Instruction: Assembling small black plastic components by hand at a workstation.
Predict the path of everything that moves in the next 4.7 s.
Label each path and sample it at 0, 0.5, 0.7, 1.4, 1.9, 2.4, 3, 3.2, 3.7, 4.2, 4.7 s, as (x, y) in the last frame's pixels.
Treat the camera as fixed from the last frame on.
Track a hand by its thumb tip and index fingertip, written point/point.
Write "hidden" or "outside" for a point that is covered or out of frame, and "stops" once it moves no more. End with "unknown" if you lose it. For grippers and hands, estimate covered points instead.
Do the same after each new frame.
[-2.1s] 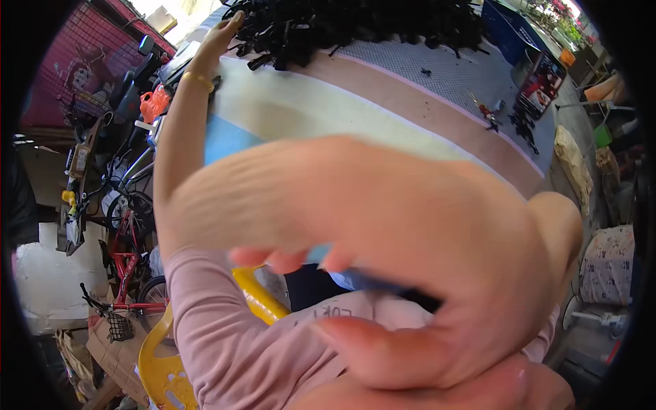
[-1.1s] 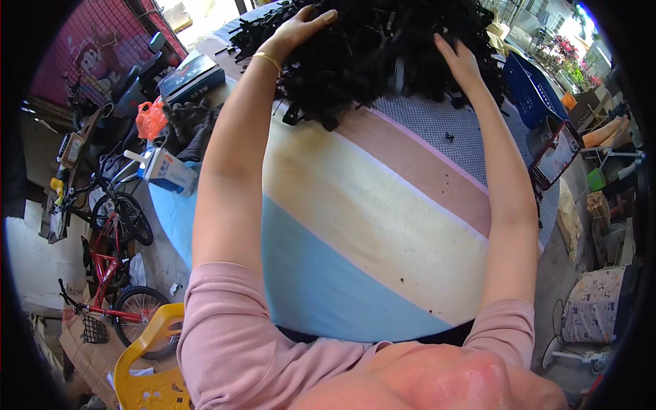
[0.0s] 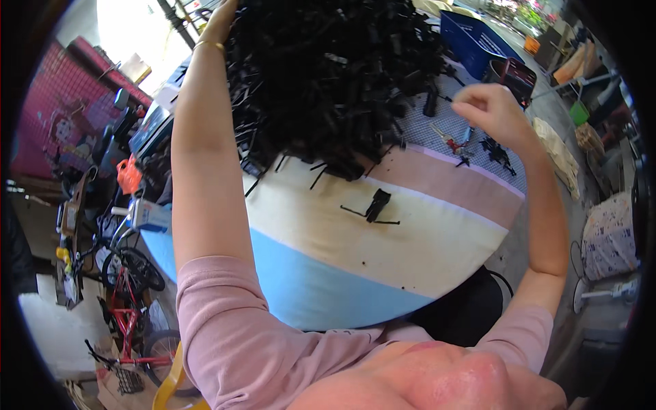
pile of black plastic parts: (333, 77) (344, 84) (333, 92) (308, 181) (300, 188) stops
small metal trimming tool: (449, 141) (444, 146) (442, 148) (431, 159) (418, 173) (405, 191) (385, 217) (401, 230) (395, 237) (403, 243) (407, 249)
left hand: outside (311, 8)/(317, 9) (328, 32)/(320, 21) (347, 120)/(348, 95) (352, 182)/(333, 154) (339, 182)/(351, 147) (366, 220)/(360, 171) (363, 210)/(348, 175) (364, 211)/(357, 186) (368, 218)/(362, 193) (360, 215)/(359, 186)
right hand: (461, 111)/(461, 108) (449, 140)/(451, 132) (446, 130)/(448, 129) (402, 137)/(407, 118) (386, 175)/(383, 146) (353, 204)/(361, 198) (389, 206)/(377, 205) (392, 203)/(370, 195) (387, 209)/(375, 205) (383, 213)/(375, 212) (379, 216)/(374, 214)

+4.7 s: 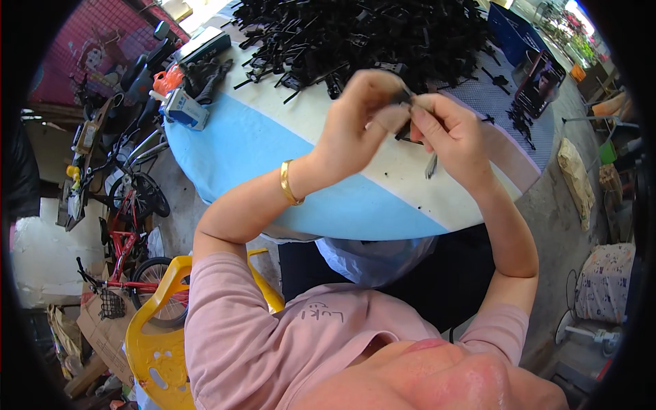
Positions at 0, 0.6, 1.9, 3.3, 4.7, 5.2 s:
small metal trimming tool: (432, 156) (440, 157) (449, 131) (430, 165) (438, 162) (436, 165)
black plastic component: (402, 99) (407, 122) (401, 201) stops
black plastic component: hidden hidden (420, 119) (393, 115) (403, 111) (396, 121)
left hand: (395, 106)/(399, 84) (411, 139)/(419, 108) (405, 138)/(396, 136) (400, 129)/(396, 105) (401, 123)/(403, 106) (404, 133)/(404, 112)
right hand: (411, 118)/(406, 118) (410, 129)/(419, 119) (436, 139)/(435, 136) (414, 125)/(402, 128) (425, 124)/(419, 125) (420, 130)/(414, 132)

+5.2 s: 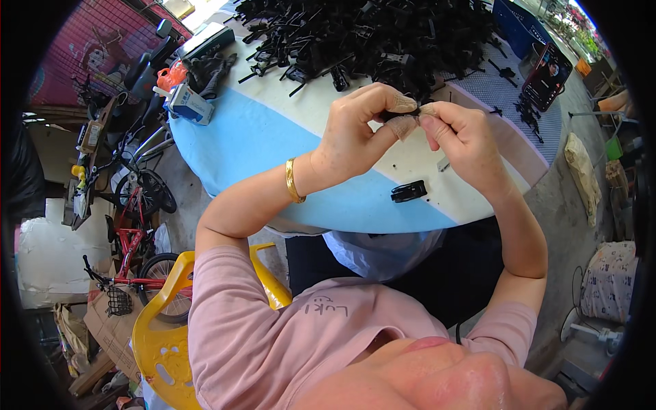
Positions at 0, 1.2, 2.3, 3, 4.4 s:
small metal trimming tool: (443, 157) (437, 110) (438, 153) (438, 104) (442, 158)
black plastic component: (402, 112) (405, 168) stops
left hand: (410, 125)/(409, 103) (416, 129)/(409, 73) (409, 122)/(412, 92) (409, 125)/(401, 71) (409, 121)/(406, 101)
right hand: (426, 121)/(420, 123) (415, 106)/(408, 104) (423, 117)/(410, 110) (418, 118)/(419, 105) (422, 117)/(418, 124)

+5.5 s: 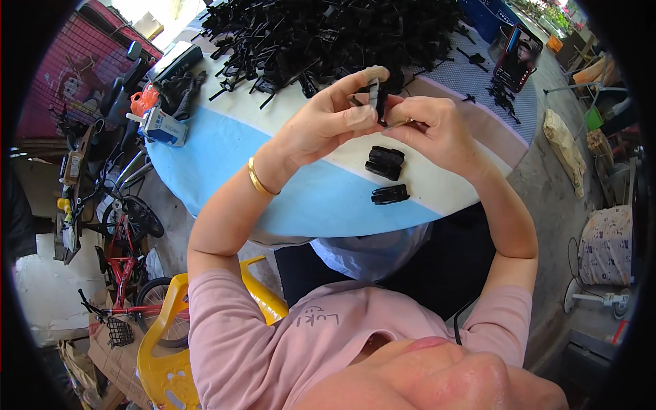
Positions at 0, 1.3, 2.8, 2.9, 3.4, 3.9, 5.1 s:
small metal trimming tool: (408, 121) (416, 147) (414, 149) (416, 149) (396, 98) (426, 104) (408, 136)
black plastic component: (377, 100) (367, 99) (370, 104) (366, 104) (387, 155) (394, 142) (394, 142)
black plastic component: hidden hidden hidden hidden hidden (379, 79) (361, 90)
left hand: (372, 112)/(384, 80) (381, 118)/(366, 76) (378, 118)/(373, 98) (375, 118)/(371, 98) (387, 167)/(391, 142) (378, 114)/(359, 75) (375, 107)/(373, 78)
right hand: (394, 132)/(395, 124) (391, 104)/(380, 99) (390, 111)/(386, 118) (387, 111)/(383, 120) (401, 102)/(394, 90) (407, 80)/(402, 67) (393, 96)/(379, 94)

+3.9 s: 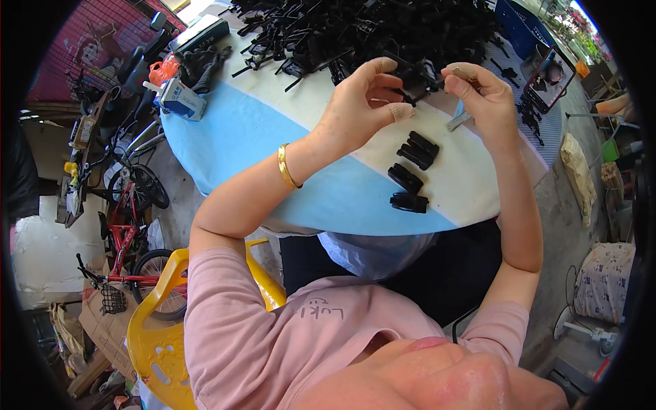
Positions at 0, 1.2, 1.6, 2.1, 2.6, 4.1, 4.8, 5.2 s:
small metal trimming tool: (459, 111) (439, 142) (440, 147) (435, 140) (451, 126) hidden (439, 122) (421, 99)
black plastic component: (415, 78) (397, 86) (397, 95) (405, 114) (429, 123) (407, 158) (407, 144) (407, 144)
black plastic component: hidden hidden hidden hidden hidden (423, 111) (395, 82) (399, 90)
left hand: (410, 113)/(394, 70) (411, 106)/(411, 76) (409, 109)/(410, 87) (416, 125)/(418, 59) (415, 130)/(423, 121) (414, 181)/(436, 154) (408, 107)/(411, 68) (408, 107)/(413, 75)
right hand: (444, 83)/(440, 70) (429, 97)/(415, 94) (423, 104)/(410, 105) (416, 118)/(418, 98) (441, 118)/(427, 101) (441, 112)/(423, 92) (422, 99)/(412, 96) (420, 102)/(408, 95)

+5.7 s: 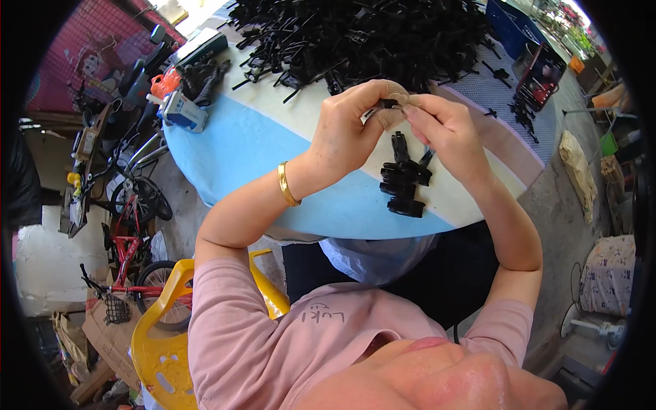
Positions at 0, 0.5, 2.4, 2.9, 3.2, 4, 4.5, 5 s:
small metal trimming tool: (427, 152) (438, 138) (406, 100) (418, 107) (427, 113) (425, 149) (415, 110) (437, 143)
black plastic component: (390, 104) (405, 106) (402, 159) (399, 168) stops
black plastic component: hidden hidden hidden (385, 114) (381, 98) (382, 100) (391, 106) (424, 118)
left hand: (396, 116)/(401, 86) (399, 117)/(397, 63) (413, 160)/(423, 137) (386, 103)/(398, 84) (386, 115)/(394, 90) (397, 112)/(385, 93) (402, 127)/(400, 69) (385, 155)/(410, 108)
right hand: (410, 109)/(398, 106) (419, 109)/(422, 93) (408, 108)/(412, 93) (406, 116)/(398, 94) (407, 112)/(397, 86) (403, 106)/(389, 105) (399, 115)/(400, 99) (440, 104)/(421, 91)

